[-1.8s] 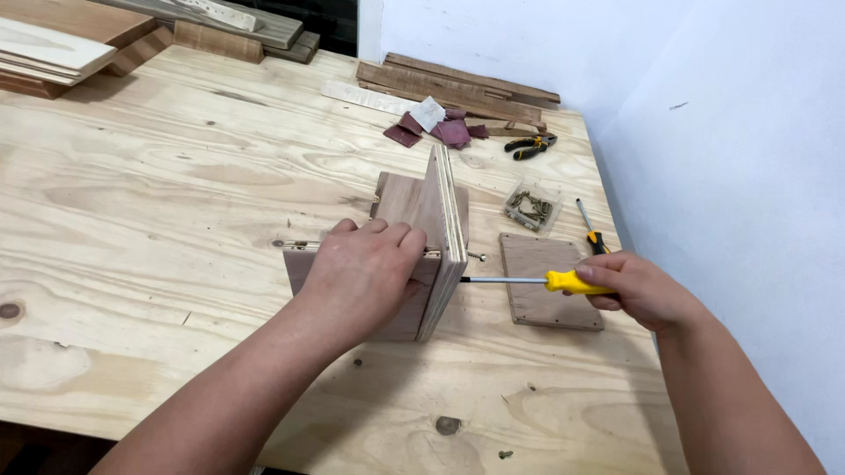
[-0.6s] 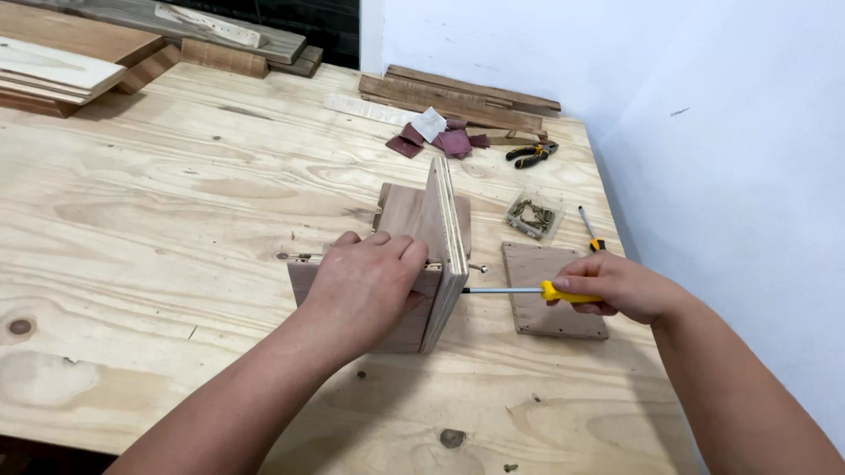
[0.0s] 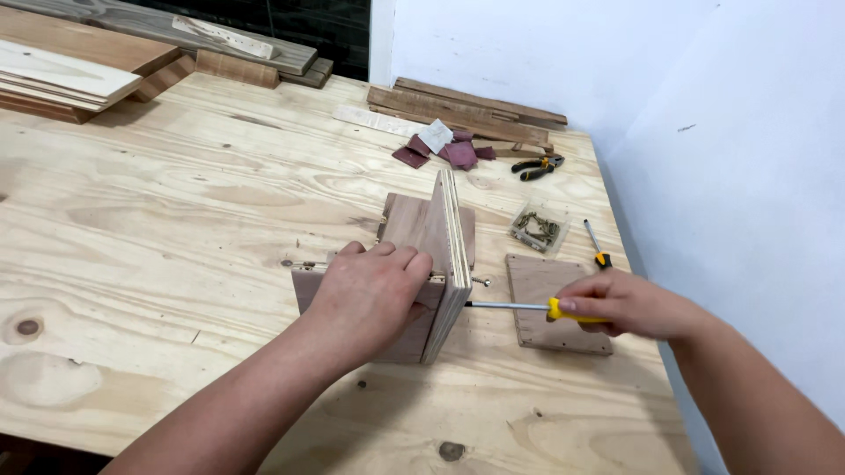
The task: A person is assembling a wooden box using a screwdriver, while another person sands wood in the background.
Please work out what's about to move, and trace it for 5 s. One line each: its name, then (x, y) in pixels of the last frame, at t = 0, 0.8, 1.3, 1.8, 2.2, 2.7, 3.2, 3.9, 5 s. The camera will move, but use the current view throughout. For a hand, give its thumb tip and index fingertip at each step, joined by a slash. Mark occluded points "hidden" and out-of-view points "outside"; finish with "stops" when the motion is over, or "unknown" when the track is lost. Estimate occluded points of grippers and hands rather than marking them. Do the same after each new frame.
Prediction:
yellow-handled screwdriver: (552, 309) (552, 312) (554, 307) (551, 301) (548, 294) (548, 293) (559, 303) (551, 302) (569, 279)
left hand: (413, 308)/(411, 279) (412, 307)/(411, 276) (409, 308)/(407, 276) (415, 304)/(410, 274) (420, 310)/(414, 273) (440, 308)/(427, 256) (362, 278)/(344, 271) (362, 279)/(344, 271) (400, 275)/(384, 256)
right hand: (564, 302)/(557, 325) (562, 311)/(557, 334) (555, 318)/(560, 292) (562, 316)/(569, 301) (558, 303)/(554, 297) (554, 301)/(553, 297) (557, 311)/(578, 291) (554, 300)/(568, 322) (534, 299)/(533, 299)

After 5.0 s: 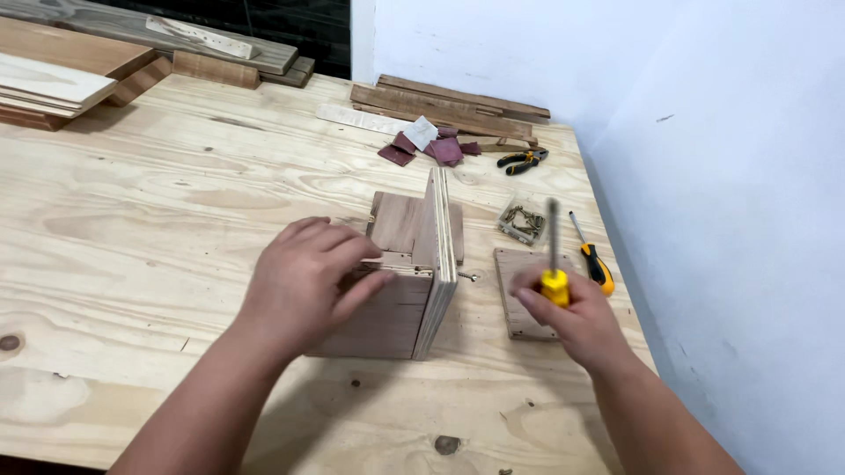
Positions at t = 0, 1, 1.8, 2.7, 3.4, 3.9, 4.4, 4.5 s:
yellow-handled screwdriver: (554, 273) (523, 254) (546, 229) (487, 268) (498, 271) (505, 306) (492, 316) (489, 316)
partly assembled plywood box: (396, 280) (412, 269) (426, 277) (394, 312) (403, 309) (322, 284) stops
metal screw: (467, 276) (484, 274) hidden hidden hidden hidden (500, 285) (500, 285)
left hand: (391, 275)/(374, 257) (440, 305)/(430, 259) (414, 269)/(379, 244) (462, 346)/(441, 319) (439, 319)/(397, 298) (254, 295)/(250, 288) (249, 303)/(252, 292) (248, 303)/(252, 291)
right hand: (521, 294)/(520, 294) (491, 281)/(497, 271) (518, 249)/(521, 240) (479, 292)/(484, 276) (495, 291)/(501, 277) (523, 315)/(510, 321) (503, 321)/(501, 341) (498, 321)/(497, 341)

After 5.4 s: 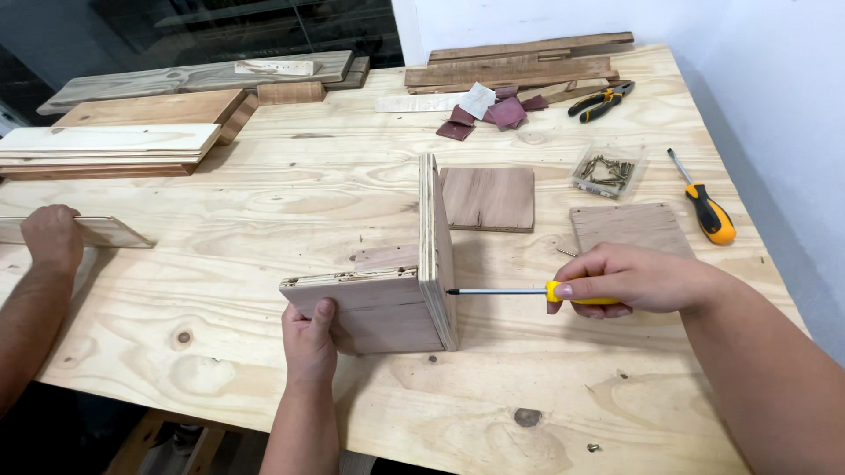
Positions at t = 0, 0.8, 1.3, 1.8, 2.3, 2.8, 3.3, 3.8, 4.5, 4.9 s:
yellow-handled screwdriver: (548, 292) (547, 280) (556, 294) (558, 300) (559, 307) (563, 313) (567, 304) (572, 313) (578, 314) (589, 302)
left hand: (327, 301)/(335, 289) (329, 300)/(336, 287) (337, 299)/(321, 280) (485, 314)/(429, 243) (469, 303)/(481, 277) (452, 296)/(457, 305) (460, 289)/(452, 307) (462, 288)/(446, 314) (461, 288)/(448, 307) (466, 291)/(453, 298)
right hand: (556, 294)/(558, 321) (553, 291)/(563, 273) (552, 299)/(573, 280) (558, 305)/(587, 331) (556, 313)/(569, 294) (611, 308)/(614, 351) (608, 333)/(610, 291) (638, 329)/(637, 311) (638, 330)/(628, 311) (650, 324)/(642, 291)

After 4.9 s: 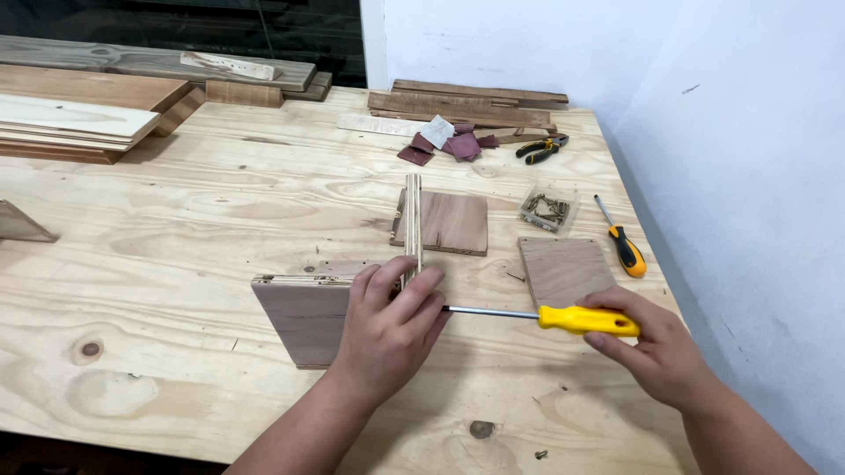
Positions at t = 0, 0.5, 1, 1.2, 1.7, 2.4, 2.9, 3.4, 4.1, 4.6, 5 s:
yellow-handled screwdriver: (541, 317) (529, 316) (525, 313) (526, 316) (528, 316) (523, 321) (520, 324) (522, 329) (523, 331) (530, 320) (530, 327)
left hand: (443, 298)/(430, 304) (438, 298)/(429, 306) (434, 296)/(423, 315) (433, 295)/(420, 319) (434, 297)/(423, 315) stops
right hand: (591, 336)/(585, 308) (578, 323)/(561, 311) (565, 332)/(560, 304) (563, 338)/(565, 305) (566, 334)/(569, 303) (564, 320)/(552, 325) (563, 323)/(554, 339) (564, 325)/(547, 334) (562, 332)/(543, 328) (560, 341)/(565, 316) (569, 335)/(557, 325)

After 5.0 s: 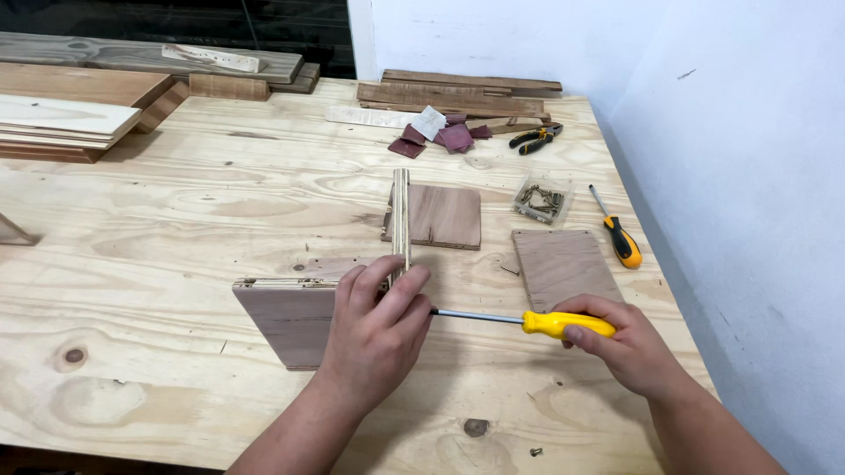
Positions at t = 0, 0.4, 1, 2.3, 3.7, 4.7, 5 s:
yellow-handled screwdriver: (526, 322) (522, 323) (518, 318) (525, 323) (523, 314) (509, 316) (505, 317)
left hand: (422, 293)/(415, 312) (421, 294)/(414, 314) (417, 295)/(413, 316) (425, 295)/(416, 314) (419, 301)/(422, 306) (372, 306)/(373, 276) (378, 289)/(360, 269)
right hand: (565, 330)/(553, 319) (560, 319)/(540, 329) (552, 326)/(543, 314) (557, 331)/(547, 318) (527, 327)/(531, 318) (423, 313)/(423, 315) (426, 305)/(420, 322)

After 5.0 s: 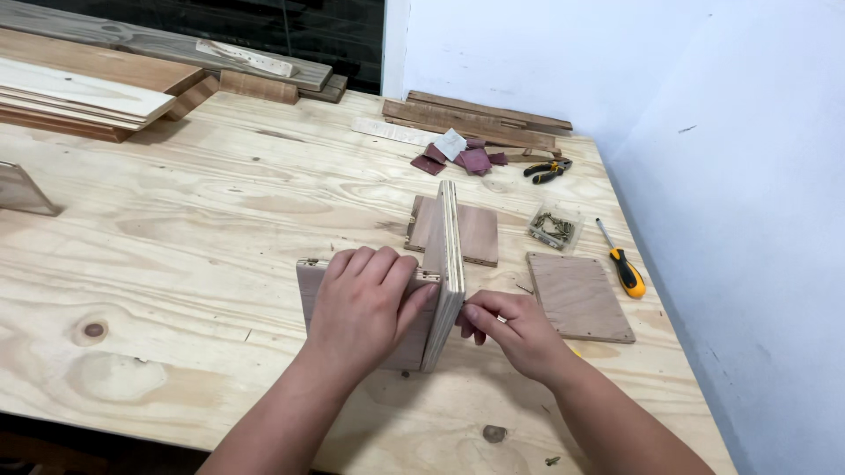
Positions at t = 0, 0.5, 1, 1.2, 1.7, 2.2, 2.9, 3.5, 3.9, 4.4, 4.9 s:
partly assembled plywood box: (399, 284) (397, 285) (395, 290) (395, 291) (395, 292) (393, 294) (385, 313) (418, 316) (412, 311) (414, 301) (409, 304)
metal screw: (466, 305) (466, 306) (467, 311) (466, 309) (480, 288) (480, 283) stops
left hand: (432, 287)/(413, 268) (439, 295)/(403, 280) (444, 306)/(409, 289) (445, 307)/(405, 291) (444, 312)/(419, 291) (349, 322)/(341, 304) (427, 325)/(400, 307) (435, 293)/(424, 266) (351, 357)/(370, 330) outside/(10, 162) outside/(425, 446)
right hand: (467, 309)/(458, 325) (468, 306)/(461, 323) (467, 311)/(465, 311) (469, 311)/(468, 308) (489, 288)/(491, 289) (494, 269)/(476, 245) (499, 310)/(454, 328) (506, 354)/(498, 307) (491, 328)/(477, 307) (494, 319)/(484, 299) (483, 322)/(474, 300)

